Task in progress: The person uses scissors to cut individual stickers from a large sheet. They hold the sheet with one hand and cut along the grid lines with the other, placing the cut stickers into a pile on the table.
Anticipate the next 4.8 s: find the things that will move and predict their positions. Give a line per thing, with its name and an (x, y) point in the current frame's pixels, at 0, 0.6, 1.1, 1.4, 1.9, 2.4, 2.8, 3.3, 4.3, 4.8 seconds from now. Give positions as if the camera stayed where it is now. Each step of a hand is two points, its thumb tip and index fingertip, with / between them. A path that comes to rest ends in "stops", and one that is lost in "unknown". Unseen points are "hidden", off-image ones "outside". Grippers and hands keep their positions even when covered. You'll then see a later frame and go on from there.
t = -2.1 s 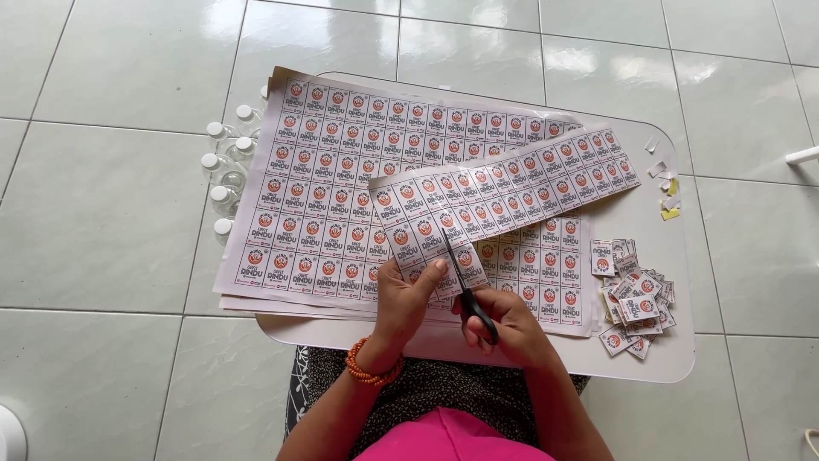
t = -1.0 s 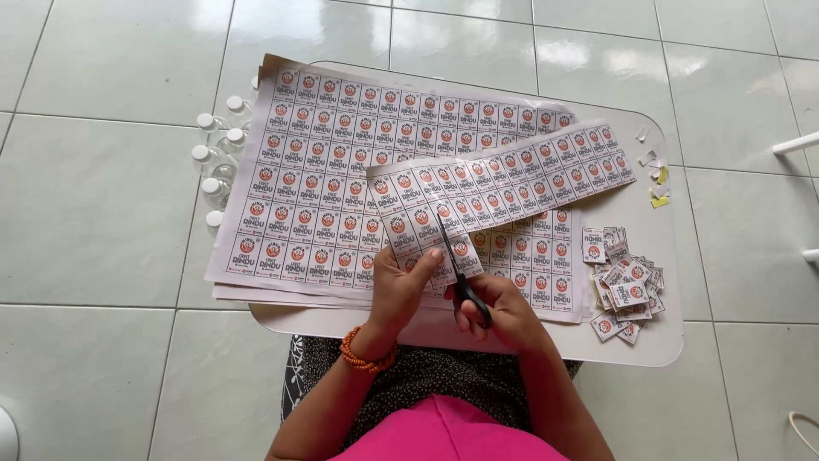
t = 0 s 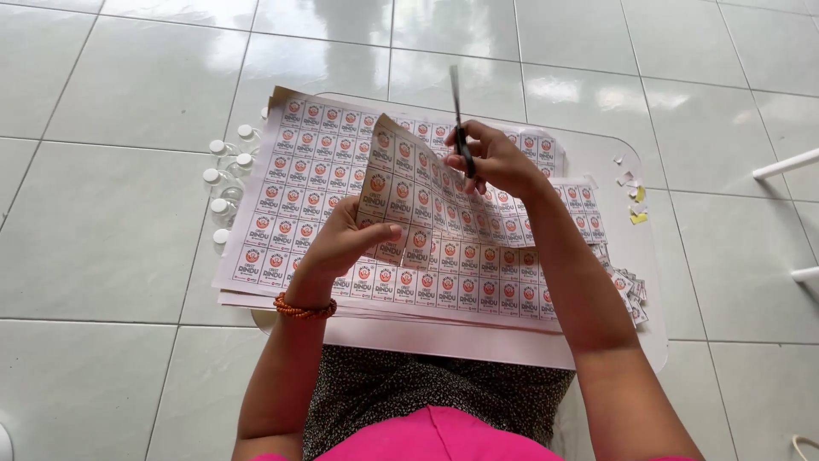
black-handled scissors: (461, 132) (475, 105) (503, 139) (515, 155) (555, 125) (565, 215) (548, 215) (468, 271) (467, 269) (470, 264)
long strip of printed stickers: (471, 213) (480, 180) (455, 211) (446, 190) (445, 166) (497, 244) (486, 238) (487, 234) (477, 217) (484, 219)
left hand: (407, 227)/(410, 218) (415, 217)/(402, 177) (393, 210)/(388, 192) (363, 203)/(367, 190) (348, 194)/(335, 178) (418, 224)/(417, 232) (414, 227)/(422, 226) (410, 228)/(408, 221) (391, 215)/(395, 205) (418, 225)/(412, 205)
right hand: (448, 162)/(448, 145) (483, 139)/(483, 119) (488, 178)/(501, 132) (507, 184)/(508, 167) (552, 163)/(555, 139) (569, 245)/(571, 231) (537, 250)/(539, 215) (468, 301)/(456, 285) (474, 296)/(456, 274) (479, 295)/(461, 278)

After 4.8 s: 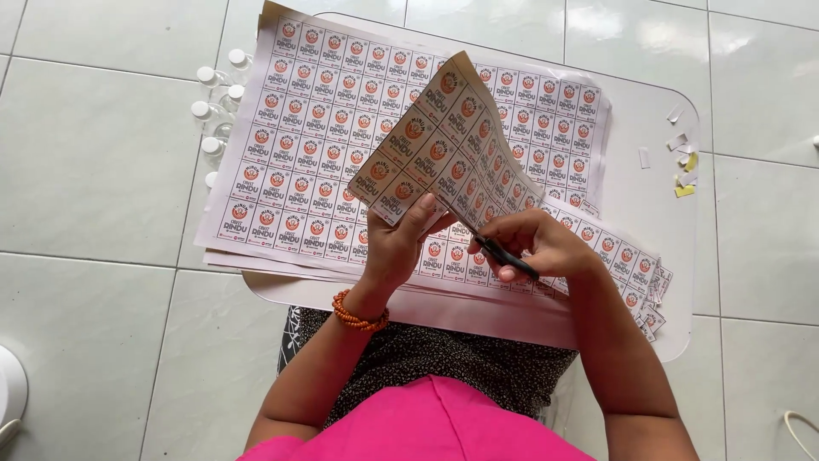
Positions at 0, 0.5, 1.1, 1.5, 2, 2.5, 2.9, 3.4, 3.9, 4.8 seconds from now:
left hand: (430, 196)/(424, 172) (436, 203)/(429, 175) (441, 203)/(445, 182) (449, 212)/(453, 193) (453, 209)/(460, 194) (447, 208)/(454, 189) (450, 212)/(454, 192) (451, 215)/(458, 197) (451, 217)/(456, 207) (455, 217)/(457, 218)

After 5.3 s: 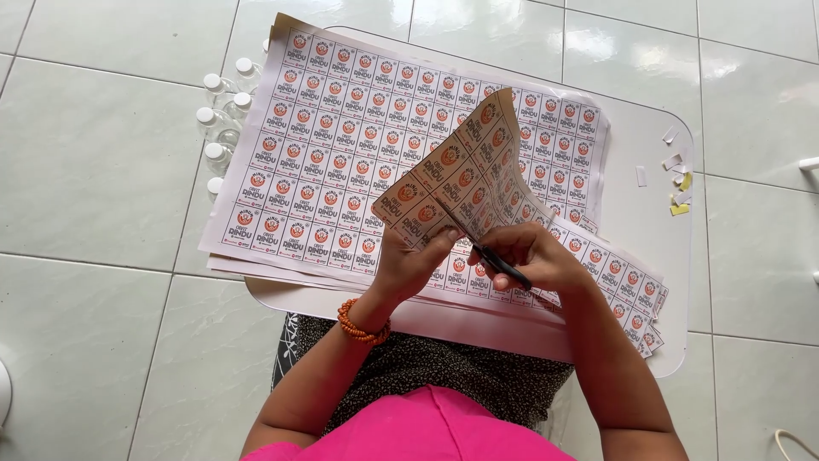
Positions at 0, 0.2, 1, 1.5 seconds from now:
black-handled scissors: (479, 248) (479, 248) (478, 251) (506, 224)
long strip of printed stickers: (521, 211) (521, 211) (520, 213) (481, 215)
left hand: (460, 226)/(460, 234) (459, 223)/(458, 233) (456, 225)/(460, 222) (420, 210)/(420, 200)
right hand: (489, 286)/(475, 263) (488, 284)/(474, 263) (487, 288)/(471, 264) (493, 267)/(489, 236)

